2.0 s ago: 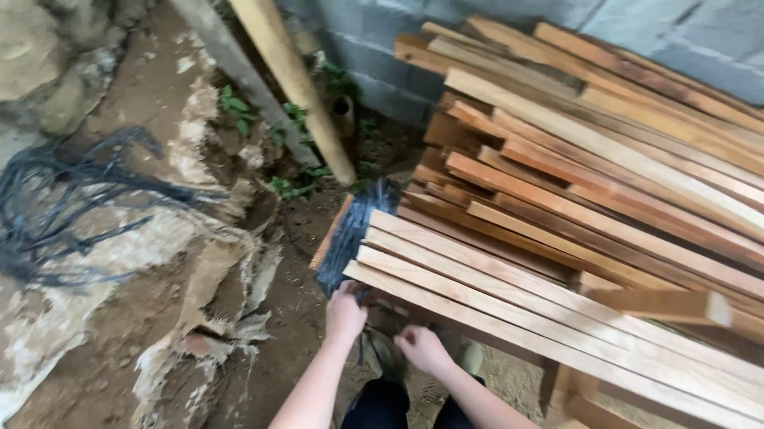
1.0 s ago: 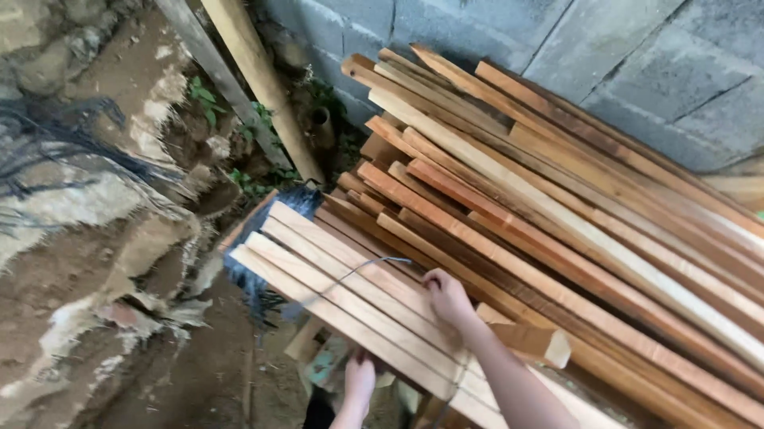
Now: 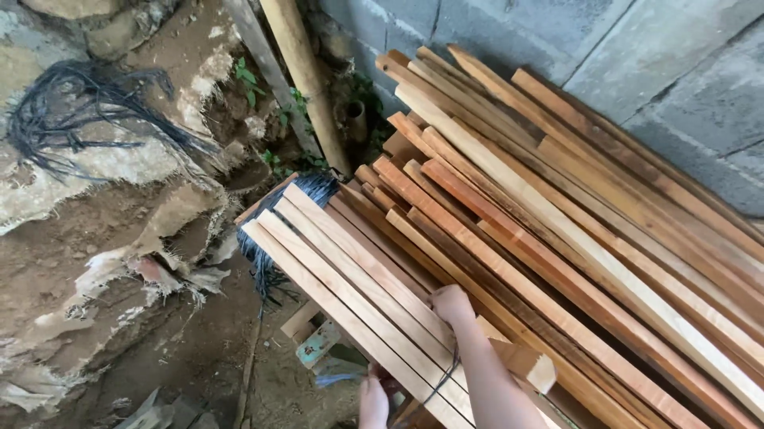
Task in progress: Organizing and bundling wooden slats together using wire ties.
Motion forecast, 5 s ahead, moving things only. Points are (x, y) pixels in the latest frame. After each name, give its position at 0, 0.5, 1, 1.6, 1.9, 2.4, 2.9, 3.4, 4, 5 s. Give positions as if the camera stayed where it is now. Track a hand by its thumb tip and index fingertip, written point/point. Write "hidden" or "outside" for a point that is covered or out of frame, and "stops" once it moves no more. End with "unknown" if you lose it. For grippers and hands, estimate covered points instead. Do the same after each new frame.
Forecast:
dark plastic tie: (444, 377) (419, 366) (428, 334) (440, 302) (456, 300) (457, 299) (445, 299) (449, 296) (449, 302) (440, 313)
left hand: (370, 364)/(388, 364) (393, 383)/(402, 399) (433, 336)/(438, 337) (434, 351)/(417, 379) (436, 314)/(437, 324) (423, 309)/(434, 314) (442, 328)/(439, 310) (442, 325)/(442, 306) (454, 303)/(451, 296) (446, 319)/(433, 318)
right hand: (424, 301)/(435, 306) (440, 320)/(433, 307) (434, 331)/(429, 320) (443, 306)/(435, 305) (447, 300)/(438, 303) (456, 302)/(451, 305) (448, 311)/(447, 307) (445, 300)/(447, 306) (442, 319)/(438, 311) (445, 301)/(437, 308)

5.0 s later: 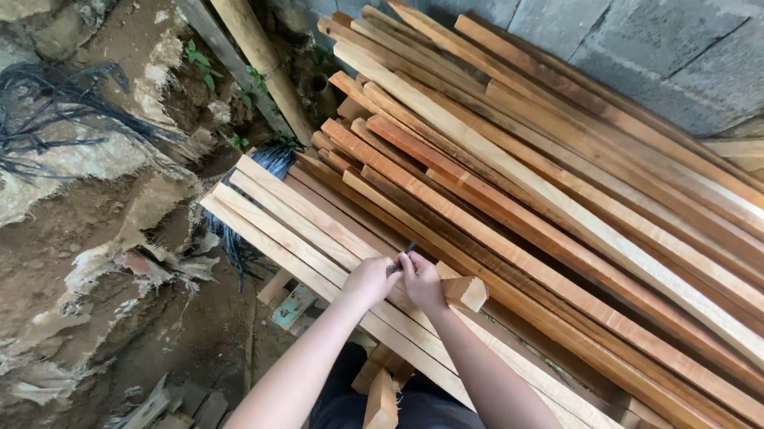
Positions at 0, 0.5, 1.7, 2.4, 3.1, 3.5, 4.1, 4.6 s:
dark plastic tie: (396, 267) (380, 290) (387, 287) (387, 285) (390, 268) (394, 252) (384, 265) (387, 265)
left hand: (399, 271)/(388, 272) (399, 271)/(392, 274) (396, 267)/(391, 267) (393, 259)/(389, 259) (381, 275)/(377, 294) (387, 249)/(382, 265) (380, 262)/(371, 284) (381, 265)/(371, 286)
right hand: (401, 255)/(396, 263) (396, 273)/(396, 261) (406, 273)/(403, 267) (402, 276)/(400, 268) (401, 243)/(395, 252) (397, 245)/(392, 251) (398, 244)/(401, 252) (396, 250)/(398, 256)

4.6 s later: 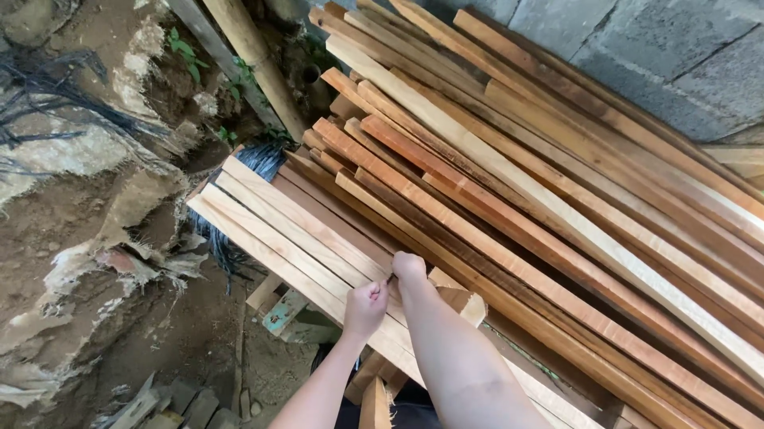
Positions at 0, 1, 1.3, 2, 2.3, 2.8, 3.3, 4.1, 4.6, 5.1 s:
left hand: (386, 282)/(376, 303) (389, 273)/(383, 284) (394, 283)/(394, 296) (397, 280)/(391, 297) (396, 281)/(393, 291) (394, 279)/(389, 294) (394, 280)/(389, 294) (370, 326)/(369, 348) (353, 303)/(345, 331) (412, 206)/(407, 200)
right hand: (398, 259)/(400, 265) (401, 255)/(400, 261) (402, 256)/(397, 261) (406, 257)/(399, 263) (410, 256)/(401, 261) (401, 263)/(404, 269) (405, 257)/(401, 263) (405, 253)/(402, 260) (406, 247)/(402, 249) (402, 260)/(396, 264)

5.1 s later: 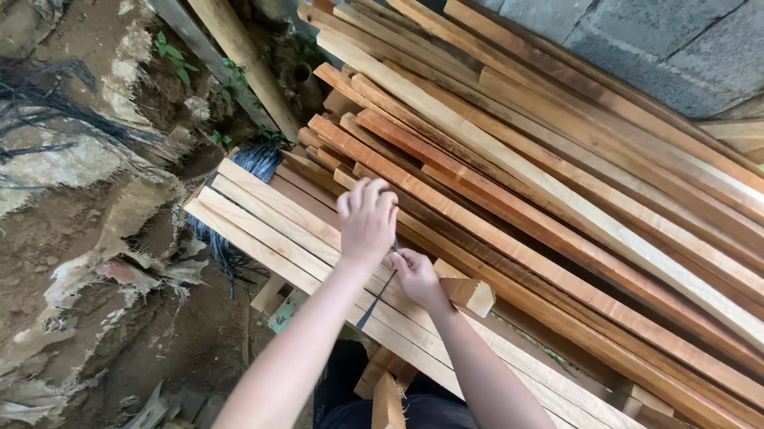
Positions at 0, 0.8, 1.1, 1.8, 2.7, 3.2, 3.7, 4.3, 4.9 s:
dark plastic tie: (388, 280) (400, 256) (399, 256) (394, 263) (395, 271) (389, 281) (399, 254) stops
left hand: (397, 203)/(392, 197) (396, 259)/(387, 251) (393, 255)/(389, 260) (394, 257)/(387, 258) (390, 253)/(386, 251) (397, 263)/(386, 265) (396, 264)/(392, 267) (400, 264)/(392, 272) (396, 264)/(389, 272)
right hand: (392, 257)/(387, 262) (398, 249)/(394, 258) (398, 249)/(397, 249) (400, 259)/(399, 260) (404, 297)/(408, 294) (395, 266)/(396, 264) (401, 253)/(398, 255) (406, 247)/(401, 251) (406, 235)/(400, 241)

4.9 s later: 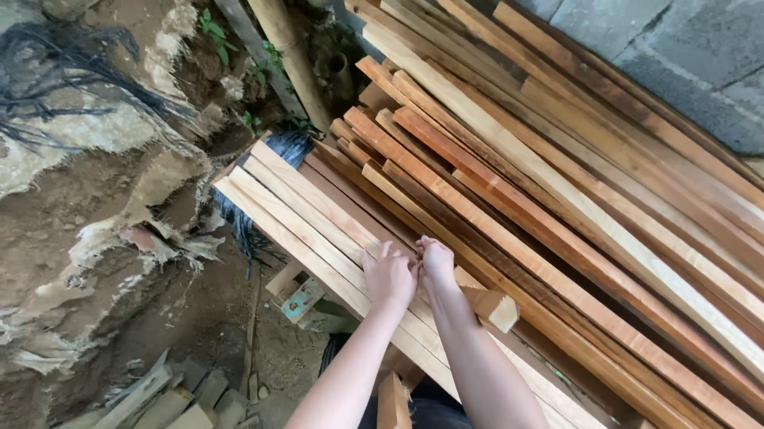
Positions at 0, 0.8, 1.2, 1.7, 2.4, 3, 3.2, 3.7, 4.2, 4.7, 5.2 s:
bundle of pale wooden slats: (403, 303) (402, 296) (401, 293) (406, 298) (456, 322) (456, 322) (456, 322) (456, 322) (456, 322) (492, 367) (510, 383)
dark plastic tie: (418, 260) (403, 271) stops
dark plastic tie: hidden hidden hidden hidden hidden hidden (280, 240) (264, 253) (326, 257) (533, 368) (538, 388)
left hand: (416, 264)/(407, 271) (362, 285)/(338, 292) (362, 286)/(352, 294) (367, 288)/(354, 290) (315, 284)/(307, 279) (244, 227)/(254, 212) (242, 231)/(254, 214) (237, 224)/(251, 214) (249, 237)/(239, 229) (426, 324)/(432, 306) (436, 333)/(444, 301)
right hand: (426, 237)/(419, 242) (386, 264)/(409, 275) (378, 265)/(402, 270) (381, 265)/(400, 259) (331, 270)/(346, 244) (292, 242)/(303, 228) (288, 224)/(306, 227) (295, 250)/(290, 262) (357, 306)/(367, 303) (532, 386)/(538, 376) (536, 391)/(551, 383)

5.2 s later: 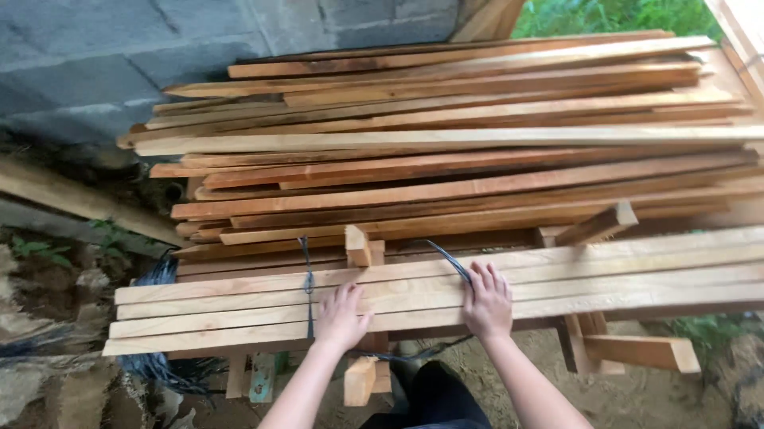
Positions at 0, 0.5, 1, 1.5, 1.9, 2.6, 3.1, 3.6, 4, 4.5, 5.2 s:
bundle of pale wooden slats: (442, 294) (486, 285) (514, 289) (512, 296) (520, 297) (525, 300) (518, 300) (511, 300) (511, 300) (500, 299) (493, 316)
dark plastic tie: (466, 280) (564, 291) (588, 301) (584, 310) (587, 319) (588, 317) (587, 319) (500, 367) (535, 371) (518, 265) (503, 255)
left hand: (370, 310)/(359, 284) (470, 277)/(455, 252) (532, 268)/(501, 265) (528, 270)/(500, 276) (535, 305)/(501, 267) (511, 338)/(514, 270) (511, 339)/(516, 270) (516, 338)/(518, 270) (516, 339)/(519, 270) (523, 261)/(501, 266) (521, 245)/(517, 258)
right hand: (466, 283)/(470, 269) (534, 305)/(529, 310) (534, 296)/(517, 307) (537, 301)/(524, 310) (547, 306)/(527, 317) (549, 303)/(525, 313) (555, 314)/(529, 320) (523, 375)/(519, 374) (498, 340)/(500, 329) (499, 340)/(504, 333) (509, 356)/(514, 349)

